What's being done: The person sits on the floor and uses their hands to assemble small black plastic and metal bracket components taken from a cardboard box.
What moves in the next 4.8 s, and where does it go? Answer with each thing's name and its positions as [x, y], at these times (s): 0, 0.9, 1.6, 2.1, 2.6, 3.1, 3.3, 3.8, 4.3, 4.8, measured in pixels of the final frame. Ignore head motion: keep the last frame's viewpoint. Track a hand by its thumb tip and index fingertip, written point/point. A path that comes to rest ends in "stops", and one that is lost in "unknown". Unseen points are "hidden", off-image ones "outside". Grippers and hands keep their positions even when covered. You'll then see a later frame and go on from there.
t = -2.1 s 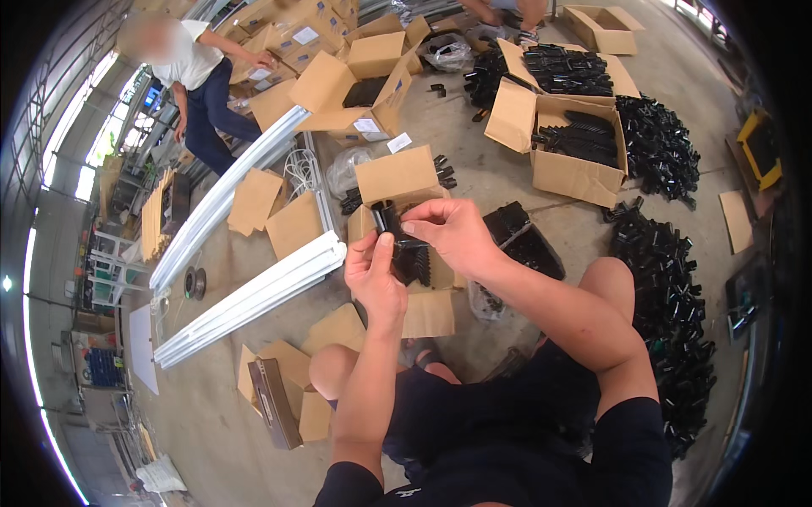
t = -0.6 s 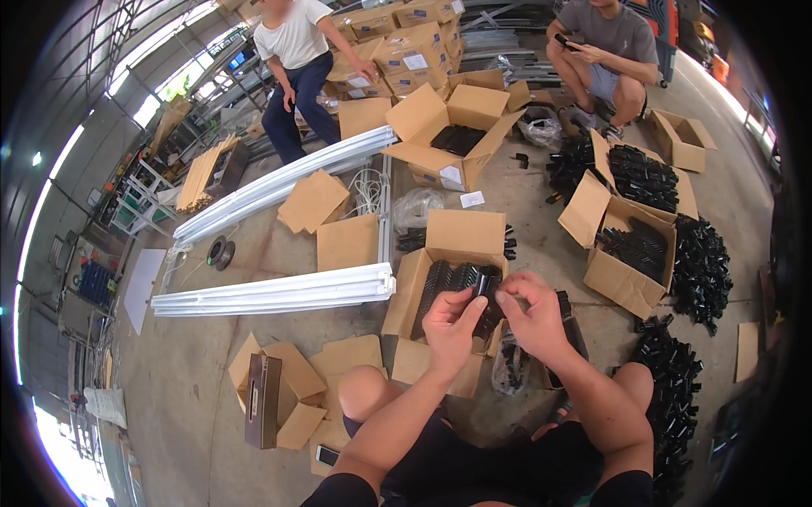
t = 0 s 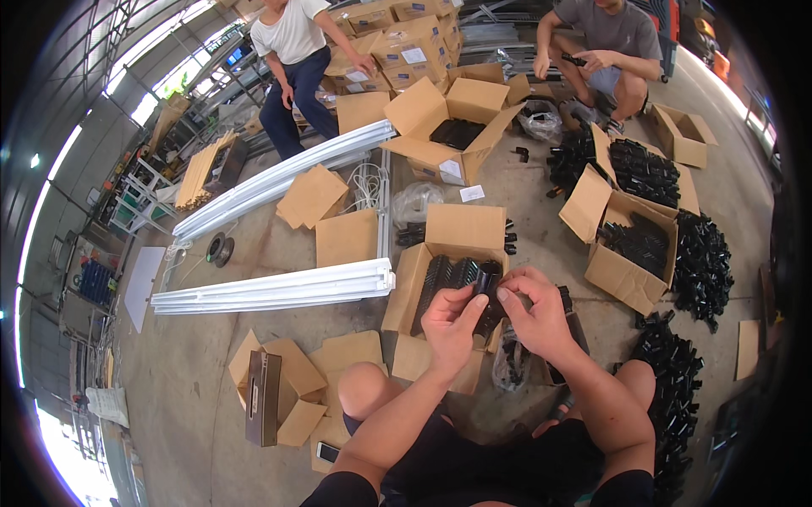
black metal pipe joint bracket assembly: [487, 292] [484, 287] [490, 288] [494, 286] [498, 290] [497, 292] [511, 283] [513, 307] [503, 306] [505, 306]
left hand: [480, 299]/[473, 289] [476, 299]/[469, 289] [481, 299]/[474, 289] [483, 298]/[478, 288] [487, 297]/[483, 286] [481, 286]/[485, 276] [493, 294]/[499, 269] [506, 316]/[511, 286] [500, 309]/[504, 290] [500, 309]/[503, 287]
right hand: [503, 298]/[506, 293] [503, 298]/[506, 294] [508, 299]/[511, 292] [509, 300]/[513, 293] [514, 296]/[516, 292] [511, 302]/[511, 282] [531, 278]/[526, 273] [527, 291]/[520, 296] [520, 325]/[517, 299] [522, 323]/[518, 297]

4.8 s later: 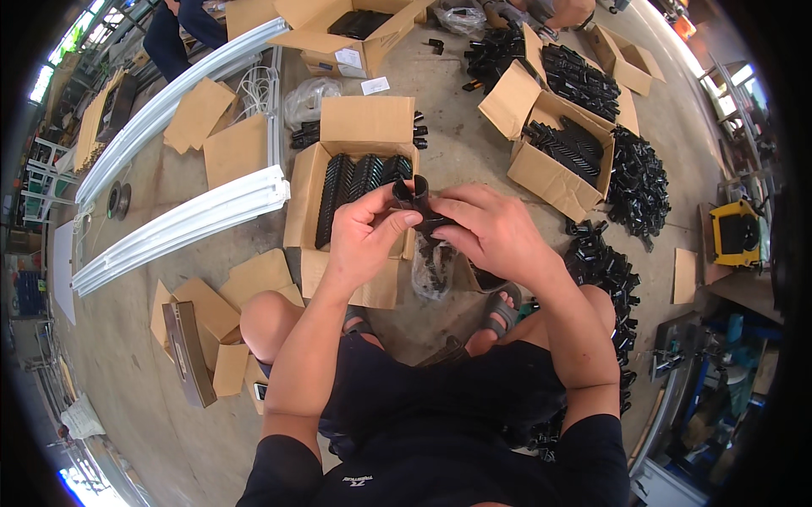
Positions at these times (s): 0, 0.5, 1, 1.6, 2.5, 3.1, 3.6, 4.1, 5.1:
black metal pipe joint bracket assembly: [419, 212] [418, 216] [419, 211] [417, 214] [433, 222] [444, 222] [442, 215] [373, 195] [407, 192]
left hand: [412, 216]/[414, 188] [412, 221]/[415, 189] [415, 214]/[414, 184] [412, 219]/[415, 190] [428, 246]/[411, 163] [443, 238]/[445, 212] [437, 226]/[441, 205] [362, 185]/[377, 177] [404, 210]/[391, 183]
right hand: [443, 234]/[435, 201] [445, 236]/[428, 195] [444, 233]/[429, 191] [444, 237]/[429, 190] [442, 233]/[440, 203] [447, 217]/[447, 195] [448, 201]/[443, 183] [448, 204]/[454, 203] [478, 212]/[480, 208]

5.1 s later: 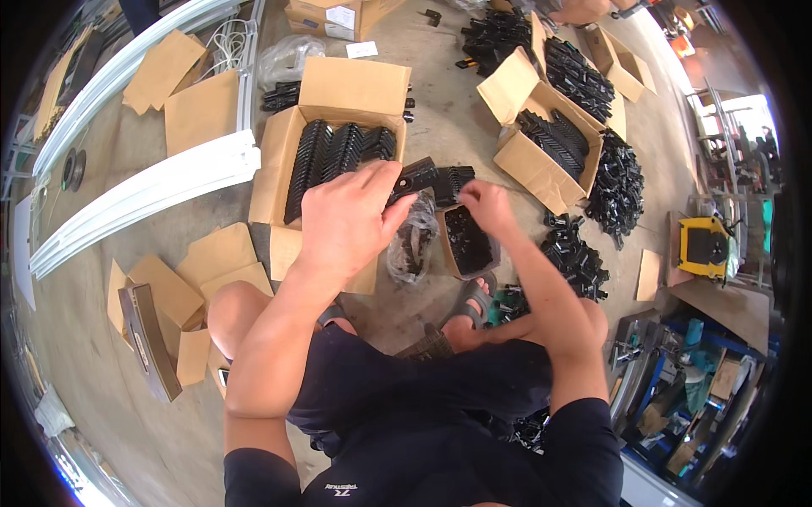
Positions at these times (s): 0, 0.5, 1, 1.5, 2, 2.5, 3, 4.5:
black metal pipe joint bracket assembly: [414, 181] [432, 210] [430, 209] [420, 208] [421, 208] [430, 212] [345, 173] [386, 178]
left hand: [408, 201]/[397, 169] [420, 229]/[411, 203] [420, 228]/[417, 205] [415, 226]/[402, 199] [422, 222]/[414, 191] [422, 224]/[415, 206] [318, 163]/[310, 148] [367, 165]/[363, 156]
right hand: [464, 198]/[466, 194] [457, 221]/[454, 208] [442, 229]/[435, 211] [451, 216]/[447, 172] [441, 213]/[430, 183] [443, 207]/[432, 182] [381, 209]/[385, 206] [476, 172]/[471, 160]

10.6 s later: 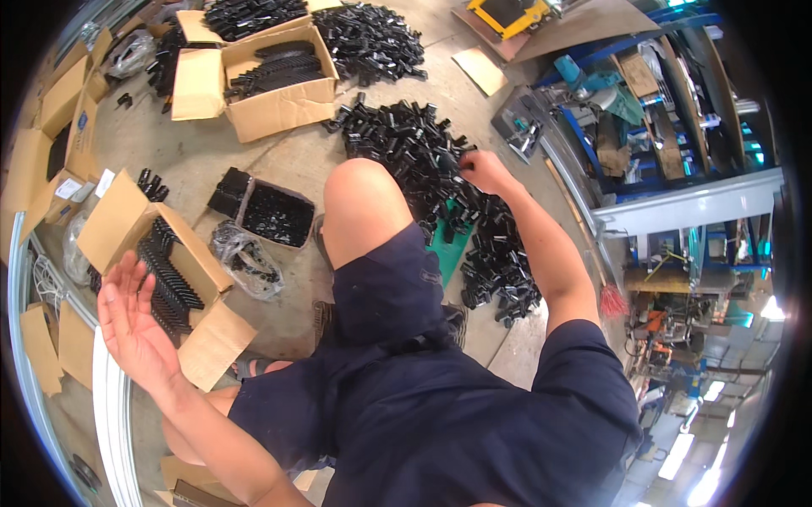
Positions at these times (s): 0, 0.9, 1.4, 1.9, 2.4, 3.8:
black angled bracket halves: hidden [147, 257] [161, 233] [170, 278] [126, 281] [118, 286]
left hand: [108, 288]/[118, 263] [50, 354]/[50, 331] [57, 396]/[56, 372] [57, 362]/[60, 342] [158, 269]/[161, 252] [129, 291]/[113, 281]
right hand: [467, 174]/[465, 168] [183, 197]/[187, 191] [176, 240]/[175, 232] [185, 270]/[183, 260] [153, 261]/[155, 249] [155, 286]/[146, 269]

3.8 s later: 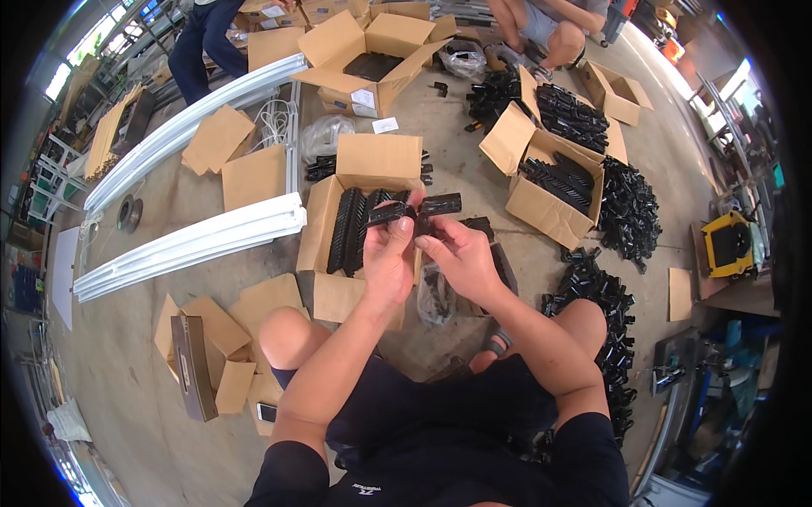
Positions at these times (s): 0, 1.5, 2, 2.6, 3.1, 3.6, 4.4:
black angled bracket halves: [415, 212] [432, 214] [372, 189] [358, 169] [358, 172] [337, 173] [419, 194]
left hand: [410, 221]/[403, 202] [435, 234]/[418, 200] [386, 211]/[356, 176] [375, 191]/[343, 161] [373, 195]/[339, 160] [358, 194]/[321, 159] [421, 223]/[410, 171]
right hand: [423, 238]/[422, 222] [470, 201]/[455, 201] [477, 240]/[482, 239] [436, 268]/[445, 268] [488, 290]/[490, 286] [456, 238]/[458, 234] [446, 212]/[437, 203]

